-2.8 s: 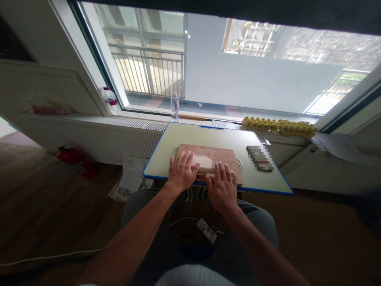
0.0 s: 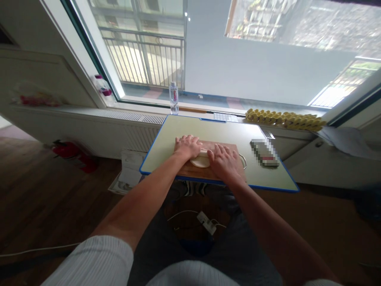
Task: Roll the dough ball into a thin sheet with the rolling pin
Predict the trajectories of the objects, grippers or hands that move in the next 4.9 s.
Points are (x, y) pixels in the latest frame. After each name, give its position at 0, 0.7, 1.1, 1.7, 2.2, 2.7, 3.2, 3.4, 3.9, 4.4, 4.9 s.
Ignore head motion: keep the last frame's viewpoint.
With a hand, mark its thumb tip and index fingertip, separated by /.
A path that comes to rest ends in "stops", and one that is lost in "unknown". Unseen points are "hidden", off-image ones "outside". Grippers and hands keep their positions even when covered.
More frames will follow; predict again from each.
wooden rolling pin: (205, 152) (205, 165) (203, 157) (203, 155) (203, 162) (203, 158) (204, 154) (204, 153) (204, 154) (204, 160) (203, 155)
left hand: (201, 143)/(199, 140) (197, 161)/(194, 151) (193, 147)/(193, 142) (196, 146)/(193, 140) (195, 154)/(193, 145) (196, 148)/(193, 142) (196, 140)/(195, 139) (196, 136)/(194, 136) (195, 139)/(193, 140) (194, 152)/(193, 149) (195, 145)/(194, 142)
right hand: (210, 151)/(215, 146) (209, 175)/(213, 161) (212, 151)/(212, 153) (213, 152)/(218, 147) (215, 161)/(220, 153) (214, 155)/(219, 147) (214, 147)/(218, 141) (213, 144)/(218, 140) (214, 147)/(218, 142) (216, 157)/(219, 150) (215, 150)/(217, 145)

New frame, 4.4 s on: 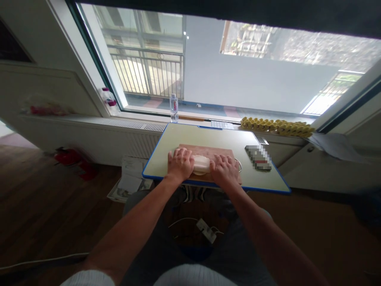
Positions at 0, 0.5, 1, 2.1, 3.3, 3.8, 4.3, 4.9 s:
wooden rolling pin: (202, 164) (201, 159) (202, 157) (202, 157) (202, 157) (202, 154) (202, 156) (203, 158)
left hand: (192, 156)/(192, 154) (194, 150)/(193, 147) (195, 144)/(193, 144) (195, 148)/(193, 147) (195, 141)/(193, 142) (195, 134)/(194, 136) (196, 140)/(194, 142) (197, 150)/(195, 148)
right hand: (213, 161)/(216, 154) (212, 154)/(214, 150) (211, 148)/(215, 144) (211, 152)/(214, 147) (209, 146)/(215, 142) (210, 142)/(215, 141) (210, 146)/(215, 144) (212, 157)/(213, 155)

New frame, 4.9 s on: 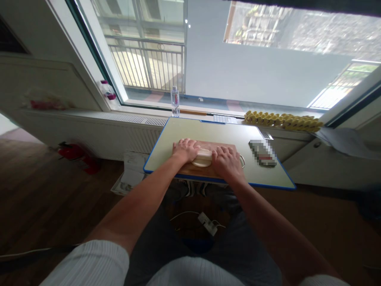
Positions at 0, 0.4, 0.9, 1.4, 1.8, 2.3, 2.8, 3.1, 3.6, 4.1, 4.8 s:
wooden rolling pin: (205, 153) (206, 164) (206, 168) (206, 165) (205, 154) (205, 152) (205, 152) (205, 152) (205, 164) (206, 167) (205, 155)
left hand: (199, 145)/(197, 143) (197, 158)/(197, 151) (196, 164)/(196, 154) (197, 157)/(196, 151) (197, 149)/(196, 145) (198, 143)/(197, 142) (198, 141)/(197, 141) (198, 144)/(197, 142) (196, 158)/(196, 149) (196, 162)/(194, 151) (197, 150)/(196, 147)
right hand: (215, 152)/(216, 150) (213, 169)/(219, 157) (209, 178)/(219, 162) (207, 170)/(219, 155) (207, 158)/(219, 148) (202, 157)/(214, 147) (201, 154)/(212, 146) (202, 158)/(213, 147) (202, 175)/(216, 158) (204, 180)/(217, 163) (204, 165)/(216, 151)

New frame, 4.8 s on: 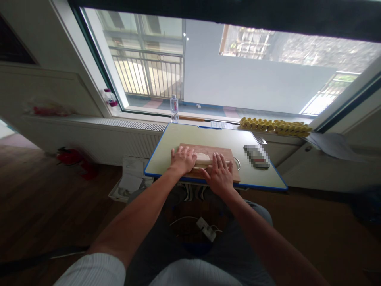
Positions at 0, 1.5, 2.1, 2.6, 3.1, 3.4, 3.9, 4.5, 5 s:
left hand: (195, 154)/(194, 151) (200, 144)/(196, 139) (195, 142)/(191, 141) (194, 149)/(193, 147) (194, 146)/(193, 146) (195, 141)/(193, 140) (197, 138)/(194, 137) (197, 142)/(193, 142) (197, 149)/(194, 146)

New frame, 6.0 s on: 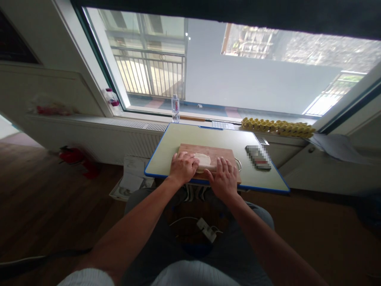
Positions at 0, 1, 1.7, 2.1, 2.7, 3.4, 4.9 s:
wooden rolling pin: (204, 167) (202, 157) (202, 154) (202, 156) (203, 167) (204, 168) (203, 159)
left hand: (198, 160)/(198, 161) (198, 146)/(197, 143) (196, 139)/(194, 140) (197, 146)/(196, 143) (197, 160)/(194, 152) (197, 162)/(195, 153) (193, 153)/(194, 147)
right hand: (207, 169)/(217, 158) (208, 152)/(210, 148) (206, 144)/(213, 142) (210, 151)/(212, 151) (209, 169)/(216, 159) (209, 174)/(217, 162) (213, 156)/(210, 152)

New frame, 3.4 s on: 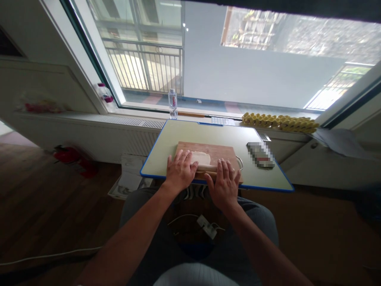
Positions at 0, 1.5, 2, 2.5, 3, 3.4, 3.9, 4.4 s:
wooden rolling pin: (204, 168) (202, 158) (207, 161) (206, 158) (204, 156) (205, 160) (206, 154) (207, 155)
left hand: (196, 162)/(194, 152) (192, 152)/(193, 144) (198, 150)/(198, 145) (197, 149)/(195, 153) (197, 171)/(195, 149) (202, 166)/(201, 147) (201, 147)/(199, 144) (203, 148)/(200, 142)
right hand: (208, 174)/(217, 160) (213, 154)/(210, 150) (218, 151)/(220, 144) (216, 162)/(216, 158) (216, 164)/(215, 159) (219, 164)/(217, 159) (214, 149)/(218, 149) (217, 150)/(221, 144)

